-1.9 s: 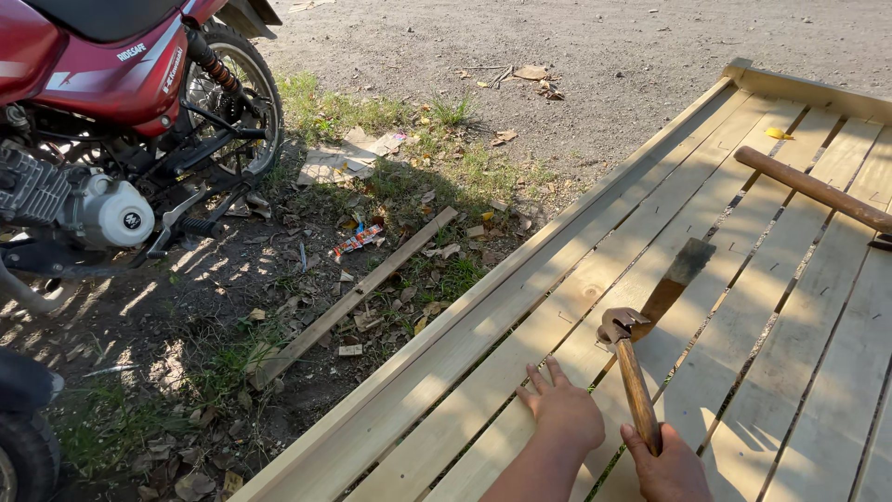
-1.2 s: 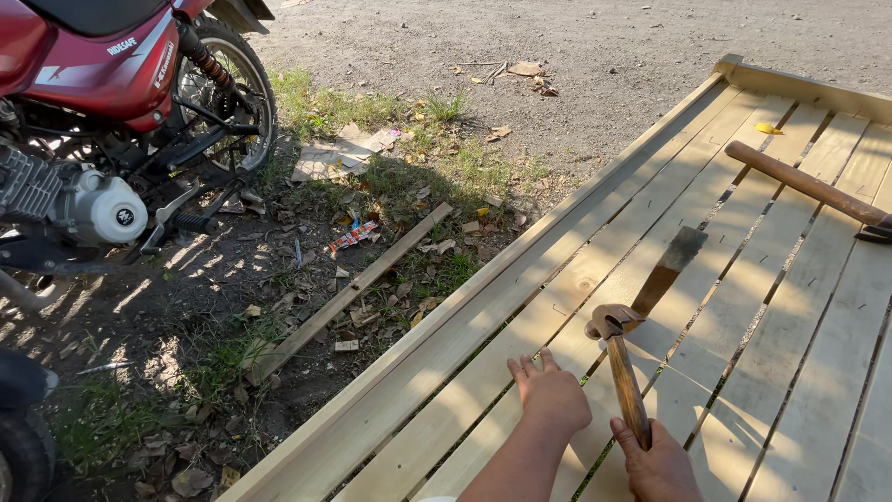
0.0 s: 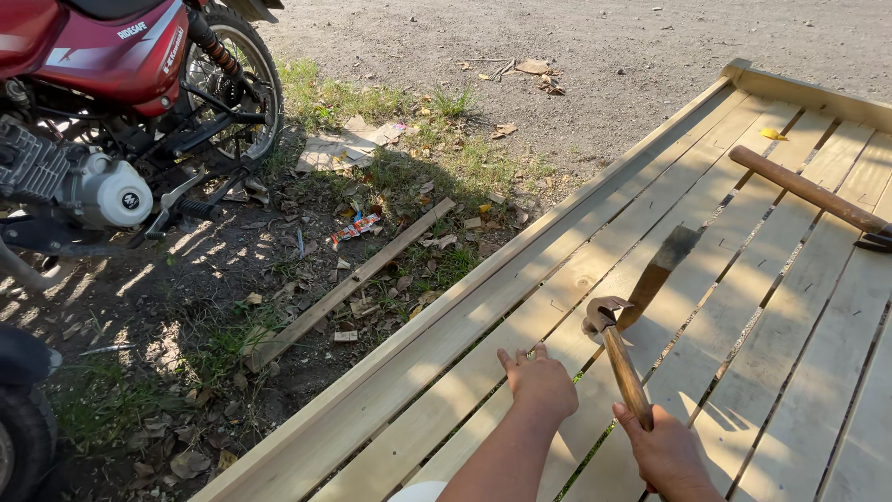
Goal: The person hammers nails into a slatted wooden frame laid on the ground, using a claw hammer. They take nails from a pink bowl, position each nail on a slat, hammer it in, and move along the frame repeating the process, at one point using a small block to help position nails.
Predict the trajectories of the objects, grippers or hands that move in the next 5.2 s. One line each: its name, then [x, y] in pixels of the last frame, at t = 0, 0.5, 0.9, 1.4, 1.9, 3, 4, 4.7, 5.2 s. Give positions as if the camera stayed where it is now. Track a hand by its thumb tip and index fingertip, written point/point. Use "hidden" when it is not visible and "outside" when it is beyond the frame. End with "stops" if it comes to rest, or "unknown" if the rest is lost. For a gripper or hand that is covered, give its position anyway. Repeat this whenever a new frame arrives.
claw hammer with dark wooden handle: [624, 370] [621, 389] [619, 391] [613, 370] [614, 368] [600, 255] [624, 198] [677, 168] [665, 225]
tapered wooden block: [659, 272] [659, 272] [697, 232] [541, 236] [546, 240] [560, 228] [568, 228] [568, 228] [586, 203]
left hand: [554, 391]/[543, 366] [648, 325]/[604, 259] [691, 254]/[673, 239] [557, 240]/[542, 223] [560, 264]/[546, 248] [573, 253]/[560, 240] [537, 341]/[517, 307] [537, 328]/[520, 295] [579, 231]/[564, 221]
right hand: [618, 407]/[640, 438] [611, 417]/[632, 442] [609, 413]/[630, 432] [605, 408]/[624, 431] [603, 405]/[620, 416] [599, 318]/[615, 314] [611, 276]/[629, 273] [637, 255]/[665, 269] [641, 285]/[662, 296]

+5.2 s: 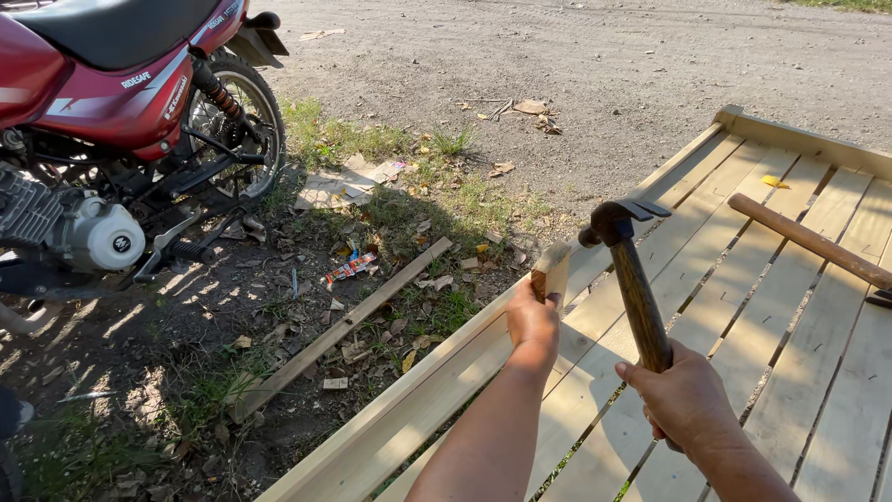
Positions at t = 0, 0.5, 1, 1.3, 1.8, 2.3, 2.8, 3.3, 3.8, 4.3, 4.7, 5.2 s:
claw hammer with dark wooden handle: [637, 296] [618, 293] [609, 279] [620, 235] [585, 340] [552, 348] [557, 379] [561, 366] [593, 278] [564, 298] [549, 359] [567, 357]
tapered wooden block: [552, 276] [555, 271] [561, 269] [524, 272] stops
left hand: [555, 292]/[541, 281] [555, 290]/[549, 281] [562, 293]/[551, 284] [517, 375]/[510, 350] [503, 383]/[492, 355] [508, 387]/[499, 360] [513, 391]/[503, 358] [515, 394]/[508, 367] stops
right hand: [614, 360]/[636, 371] [607, 362]/[631, 372] [614, 350]/[636, 348] [615, 318]/[635, 312] [578, 399]/[596, 382] [548, 402]/[565, 394] [558, 438]/[575, 422] [557, 421]/[577, 413] [565, 344]/[583, 356] [553, 359]/[577, 370] [552, 415]/[571, 415] [560, 406]/[578, 410]

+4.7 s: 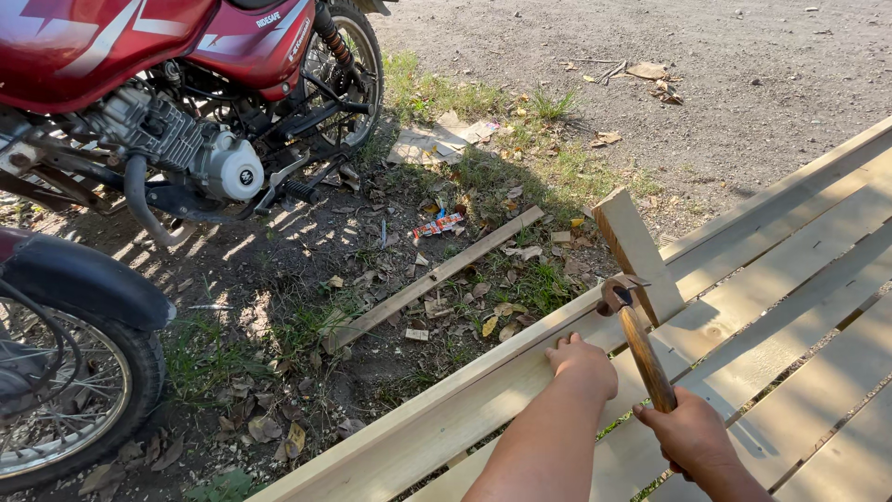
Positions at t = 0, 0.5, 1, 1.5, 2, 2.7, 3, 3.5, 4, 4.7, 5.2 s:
claw hammer with dark wooden handle: [643, 351] [665, 353] [668, 362] [707, 398] [713, 401] [754, 414] [761, 419] outside [862, 334] [886, 327] [862, 345]
tapered wooden block: [637, 255] [637, 255] [637, 255] [637, 255] [706, 237] [707, 252] [742, 283] [839, 289] [867, 295] outside outside
left hand: [598, 382]/[587, 351] [598, 382]/[588, 350] [595, 380]/[586, 346] [621, 275]/[572, 243] [704, 262]/[678, 252] [696, 240]/[676, 233] [728, 292]/[711, 280] [772, 310]/[752, 290] [781, 320]/[756, 302] [624, 410]/[620, 367] [636, 410]/[625, 365]
right hand: [638, 410]/[659, 415] [650, 403]/[668, 411] [659, 419]/[679, 426] [681, 451]/[708, 452] [685, 450]/[697, 468] [703, 454]/[718, 475] [711, 466]/[726, 486] [833, 404]/[856, 425] [817, 410]/[842, 406] [836, 404]/[863, 411] [834, 437]/[858, 438]

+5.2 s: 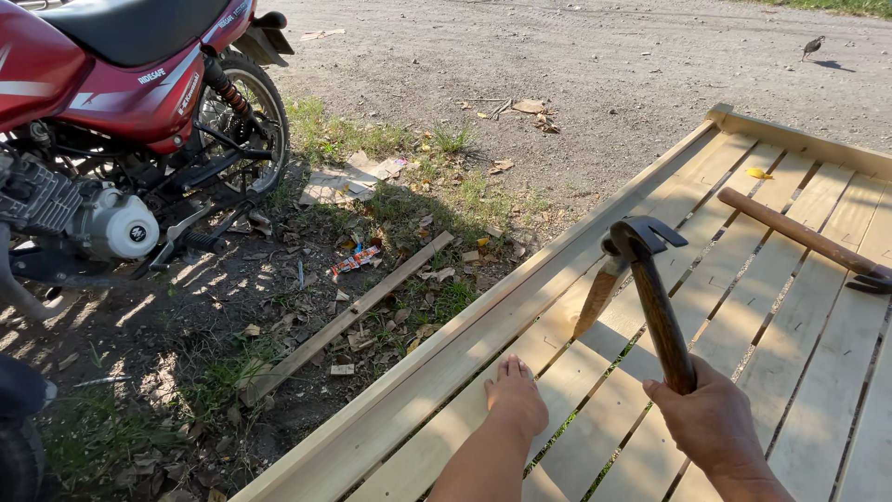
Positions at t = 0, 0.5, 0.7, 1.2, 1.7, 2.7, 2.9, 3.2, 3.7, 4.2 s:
claw hammer with dark wooden handle: [658, 310] [672, 311] [672, 308] [670, 317] [732, 285] [641, 301] [672, 260] [656, 300] [603, 341] [565, 297]
left hand: [530, 397]/[519, 361] [543, 411]/[521, 360] [541, 412]/[518, 361] [546, 415]/[515, 362] [548, 422]/[516, 361] [505, 422]/[481, 376] [504, 419]/[480, 374] [508, 418]/[484, 373] [507, 417]/[496, 384] [516, 433]/[504, 394]
right hand: [650, 382]/[668, 380] [663, 384]/[677, 383] [660, 380]/[677, 383] [669, 393]/[686, 386] [685, 373]/[706, 379] [655, 385]/[658, 366] [667, 356]/[676, 339] [665, 384]/[672, 384] [608, 416]/[617, 402] [558, 358]/[568, 350]

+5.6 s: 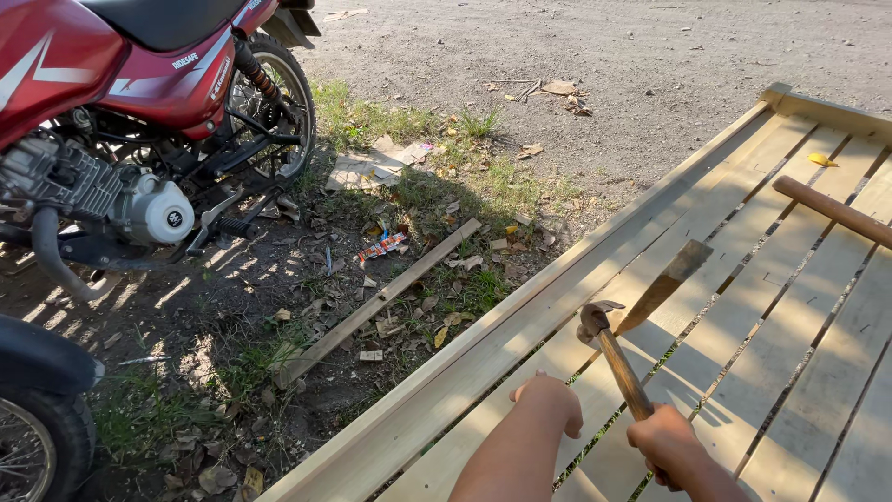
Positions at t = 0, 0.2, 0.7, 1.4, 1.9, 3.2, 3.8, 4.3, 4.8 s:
claw hammer with dark wooden handle: [623, 372] [619, 377] [617, 409] [751, 440] outside hidden hidden hidden hidden
tapered wooden block: [663, 284] [663, 284] [670, 269] [781, 329] outside hidden hidden hidden hidden
left hand: [573, 431]/[561, 395] [591, 388]/[559, 352] [683, 286]/[659, 271] [766, 313]/[733, 287] outside unknown
right hand: [638, 437]/[643, 425] [640, 441]/[640, 432] [658, 458]/[655, 452] [738, 421]/[718, 459] outside unknown

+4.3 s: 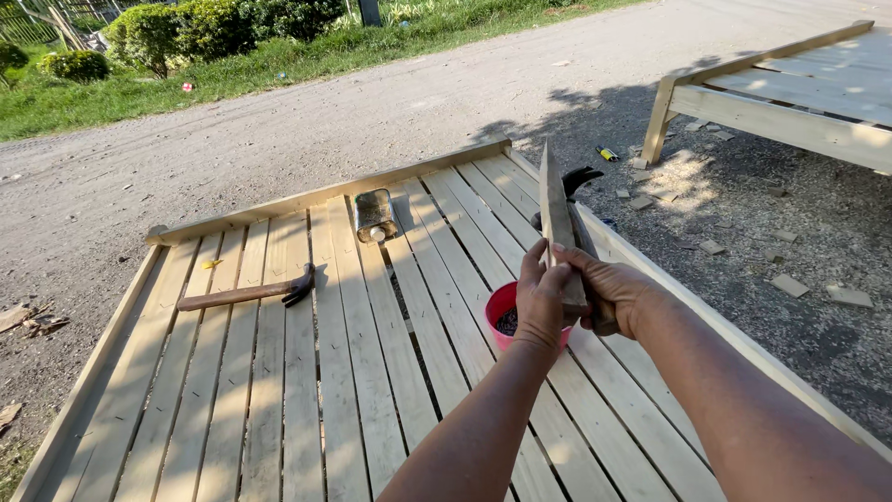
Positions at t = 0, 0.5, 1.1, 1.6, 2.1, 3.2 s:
claw hammer with dark wooden handle: [583, 240] [549, 241] [461, 263] [418, 270] [432, 241] [469, 237]
tapered wooden block: [559, 230] [526, 242] [440, 266] [395, 276] [412, 245] [448, 277]
pink bowl of nails: [513, 318] [519, 318] [425, 372] [345, 419] [344, 414] outside
left hand: [556, 275]/[542, 246] [530, 359]/[541, 356] [437, 415]/[435, 409] [415, 412]/[410, 399] [420, 426]/[415, 399] [448, 257]/[462, 280]
right hand: [557, 248]/[566, 280] [524, 243]/[530, 271] [432, 267]/[444, 294] [385, 277]/[405, 306] [406, 250]/[422, 277] [462, 245]/[473, 270]

